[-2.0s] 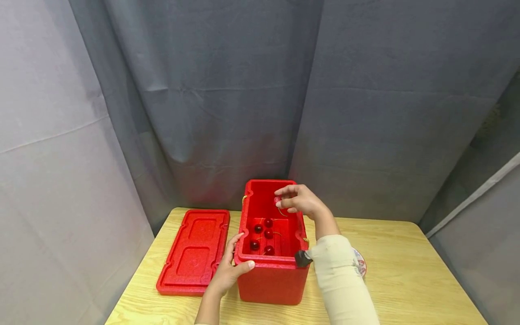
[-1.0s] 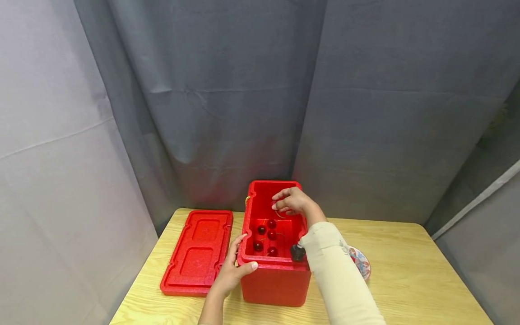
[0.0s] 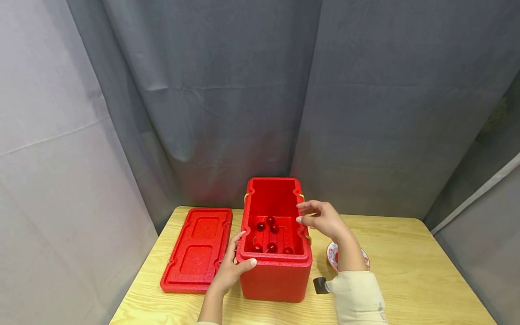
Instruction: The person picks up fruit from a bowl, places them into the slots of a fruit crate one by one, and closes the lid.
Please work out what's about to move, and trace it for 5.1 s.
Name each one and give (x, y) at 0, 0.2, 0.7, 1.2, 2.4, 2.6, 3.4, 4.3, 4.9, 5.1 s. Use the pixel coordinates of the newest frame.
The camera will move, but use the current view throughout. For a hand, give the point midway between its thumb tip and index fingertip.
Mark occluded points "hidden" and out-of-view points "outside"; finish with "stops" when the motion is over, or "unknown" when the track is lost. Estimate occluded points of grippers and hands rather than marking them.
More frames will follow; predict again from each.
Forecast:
right hand: (305, 212) (310, 219) (325, 229) (343, 240) (347, 251) (346, 251) (343, 252) (344, 252) (347, 250) (348, 250)

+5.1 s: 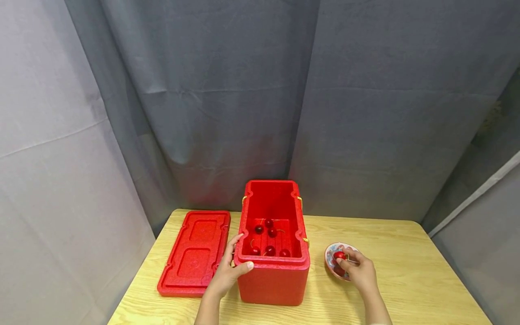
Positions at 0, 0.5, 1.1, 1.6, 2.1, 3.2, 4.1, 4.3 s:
red cherry with stem: (340, 256) (338, 255) (335, 251) (328, 239) (322, 230) (302, 211) (286, 204) (282, 204)
right hand: (346, 252) (344, 251) (341, 247) (335, 234) (329, 226) (308, 207) (292, 201) (289, 201)

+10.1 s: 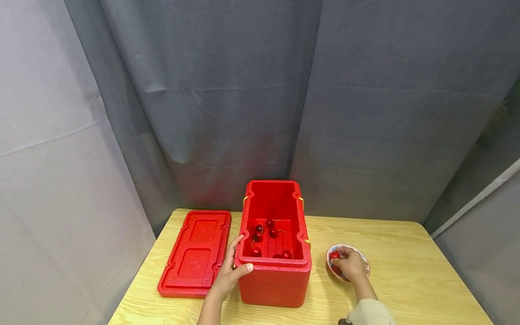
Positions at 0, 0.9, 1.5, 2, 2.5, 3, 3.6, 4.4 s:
red cherry with stem: (335, 256) (345, 252) (342, 247) (336, 236) (330, 226) (318, 215) (299, 205) (276, 201)
right hand: (341, 253) (351, 250) (348, 243) (343, 233) (334, 221) (323, 212) (306, 204) (283, 200)

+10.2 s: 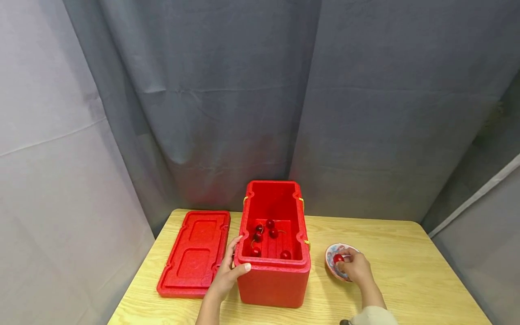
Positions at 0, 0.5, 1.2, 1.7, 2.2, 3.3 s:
red cherry with stem: (339, 259) (343, 256) (333, 241) (324, 225) (312, 210) (287, 194)
right hand: (344, 258) (350, 253) (340, 237) (331, 222) (318, 206) (291, 193)

